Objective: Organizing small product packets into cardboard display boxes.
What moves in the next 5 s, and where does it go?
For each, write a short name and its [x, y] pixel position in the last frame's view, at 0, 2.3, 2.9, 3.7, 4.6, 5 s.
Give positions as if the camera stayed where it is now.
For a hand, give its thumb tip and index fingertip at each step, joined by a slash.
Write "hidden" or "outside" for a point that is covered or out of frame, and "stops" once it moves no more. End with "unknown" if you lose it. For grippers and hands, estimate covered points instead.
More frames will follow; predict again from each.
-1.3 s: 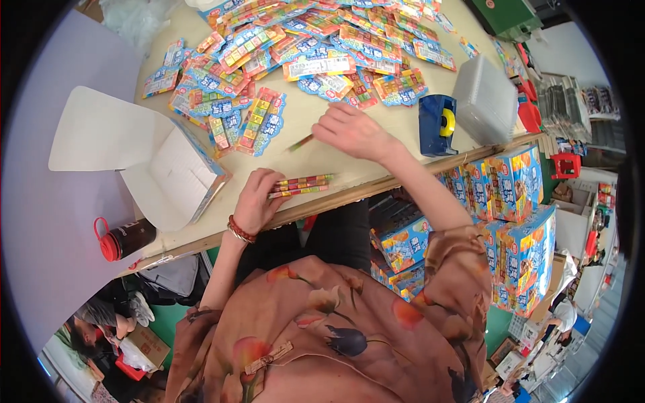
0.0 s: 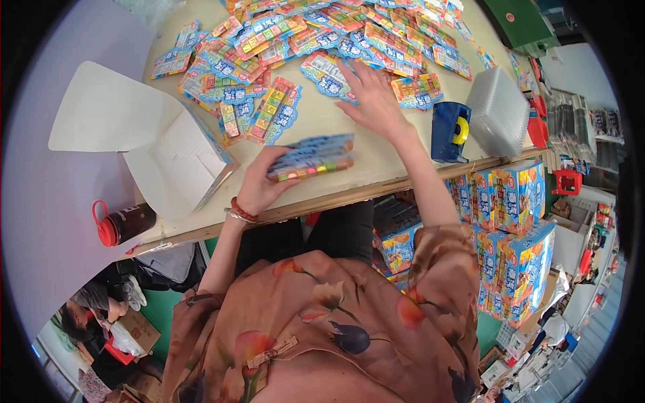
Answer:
stack of colorful candy packets: [311, 158] [312, 180] [309, 183] [322, 167] [322, 165] [325, 159]
left hand: [296, 180]/[289, 146] [300, 198]/[292, 168] [298, 203]/[290, 170] [311, 189]/[296, 132] [310, 188]/[300, 139] [309, 187]/[294, 123]
right hand: [345, 97]/[341, 72] [349, 128]/[322, 104] [355, 127]/[341, 113] [370, 80]/[359, 51] [354, 97]/[353, 71] [376, 126]/[370, 120]

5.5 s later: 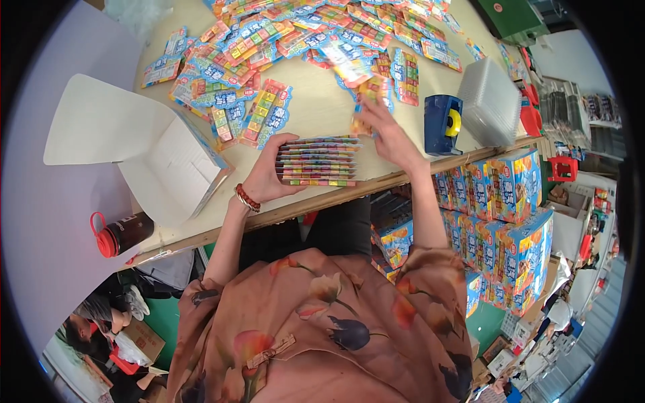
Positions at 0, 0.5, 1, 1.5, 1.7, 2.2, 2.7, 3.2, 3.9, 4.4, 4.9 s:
stack of colorful candy packets: [317, 162] [319, 162] [319, 157] [317, 151] [317, 151] [316, 154] [316, 156] [317, 151] [323, 174] [156, 172] [183, 163]
left hand: [306, 186]/[297, 138] [304, 189]/[296, 135] [310, 182]/[272, 113] [308, 181]/[264, 112] [308, 182]/[262, 115] [307, 187]/[267, 116] [307, 191]/[270, 117] [308, 184]/[273, 113] [313, 199]/[286, 153] [178, 201]/[123, 175] [199, 192]/[156, 159]
right hand: [382, 133]/[362, 113] [371, 110]/[390, 106] [347, 112]/[331, 118] [386, 140]/[362, 105] [376, 137]/[360, 106] [370, 142]/[358, 117] [355, 147]/[353, 123] [357, 139]/[358, 120] [337, 205]/[367, 121] [187, 182]/[151, 117] [209, 158]/[207, 152]

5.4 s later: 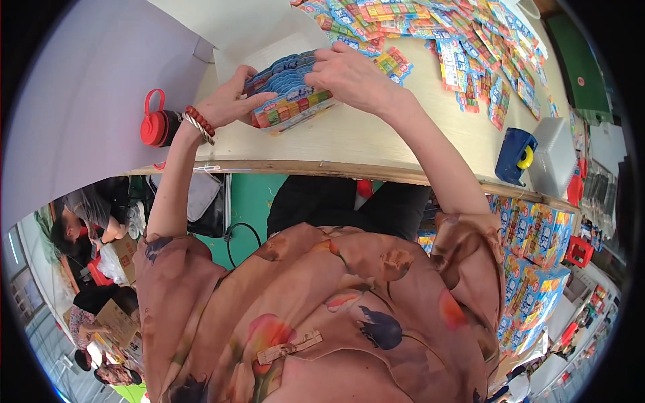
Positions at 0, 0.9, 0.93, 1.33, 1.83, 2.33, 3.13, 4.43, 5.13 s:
stack of colorful candy packets: [288, 91] [289, 96] [289, 94] [287, 92] [288, 97] [296, 89] [296, 95] [298, 97] [271, 76]
white cardboard display box with open lid: [270, 62] [270, 62] [270, 62] [270, 62] [270, 62] [274, 62] [270, 69] [268, 71] [245, 45]
left hand: [274, 93]/[256, 73] [268, 110]/[262, 73] [269, 110]/[263, 73] [269, 111]/[266, 75] [267, 128]/[267, 80] [281, 114]/[279, 56] [297, 112]/[290, 55] [294, 129]/[286, 56] [255, 110]/[262, 45]
right hand: [326, 86]/[323, 85] [300, 91]/[294, 84] [301, 91]/[294, 85] [305, 87]/[301, 88] [305, 93]/[304, 89] [313, 86]/[329, 54] [319, 92]/[329, 59] [319, 77]/[336, 69] [299, 62]/[305, 57]

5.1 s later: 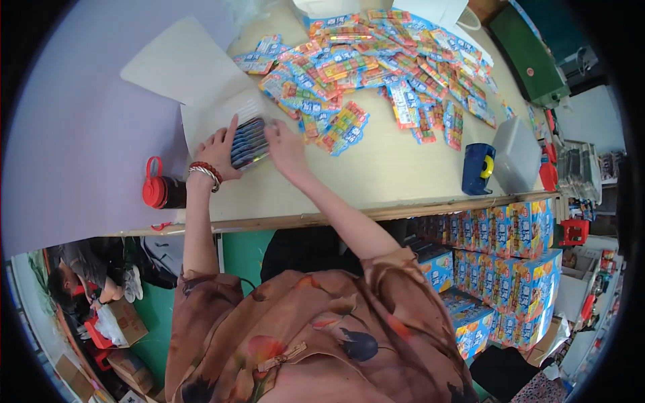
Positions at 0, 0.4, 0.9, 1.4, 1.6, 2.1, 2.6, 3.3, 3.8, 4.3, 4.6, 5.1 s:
stack of colorful candy packets: hidden hidden hidden hidden hidden hidden [351, 105] [336, 172] [354, 181] [359, 169] [358, 187] [355, 179]
left hand: [238, 175]/[239, 115] [255, 179]/[233, 111] [355, 53]/[341, 38] [366, 74]/[353, 57] [372, 97]/[358, 75] [361, 97]/[340, 79] [347, 121]/[330, 109] [341, 175]/[330, 174] [356, 185]/[347, 187] [356, 186]/[347, 173] [343, 193]/[347, 154] [341, 201]/[340, 171]
right hand: [270, 129]/[275, 123] [346, 120]/[350, 107] [387, 66]/[394, 54] [382, 86]/[392, 61] [388, 109]/[398, 81] [388, 125]/[393, 87] [399, 120]/[419, 106] [397, 141]/[399, 132] [374, 156]/[379, 142] [371, 177]/[368, 152] [368, 178]/[362, 157] [401, 153]/[400, 134]

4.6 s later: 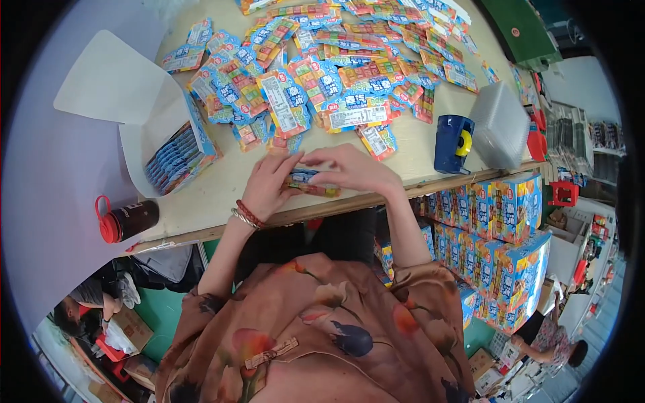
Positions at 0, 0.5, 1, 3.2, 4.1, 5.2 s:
stack of colorful candy packets: [310, 181] [308, 170] [289, 179] [297, 172] [314, 176] [318, 169]
left hand: [297, 187]/[293, 146] [295, 197]/[290, 164] [284, 201]/[271, 163] [283, 183]/[288, 154] [298, 190]/[305, 152] [298, 188]/[307, 143]
right hand: [319, 171]/[312, 146] [359, 136]/[354, 116] [314, 163]/[297, 156] [388, 145]/[376, 132] [326, 108]/[332, 80] [366, 109]/[373, 96]

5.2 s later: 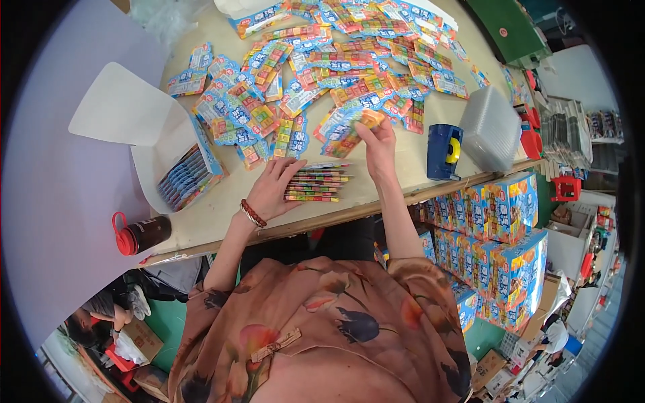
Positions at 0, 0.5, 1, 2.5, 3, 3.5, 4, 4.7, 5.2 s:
stack of colorful candy packets: [315, 183] [333, 182] [336, 183] [333, 182] [330, 182] [331, 171] [332, 175] [326, 176] [325, 177]
left hand: [298, 202]/[304, 160] [318, 200]/[320, 144] [316, 202]/[326, 152] [310, 202]/[318, 153] [312, 201]/[313, 156] [317, 200]/[289, 136] [320, 202]/[289, 143] stops
right hand: [356, 125]/[363, 112] [357, 165]/[351, 159] [361, 124]/[347, 115] [344, 108]/[337, 90] [370, 120]/[377, 101] [370, 155]/[361, 150] [382, 174]/[375, 140] [366, 166]/[355, 145] [361, 170]/[355, 146]

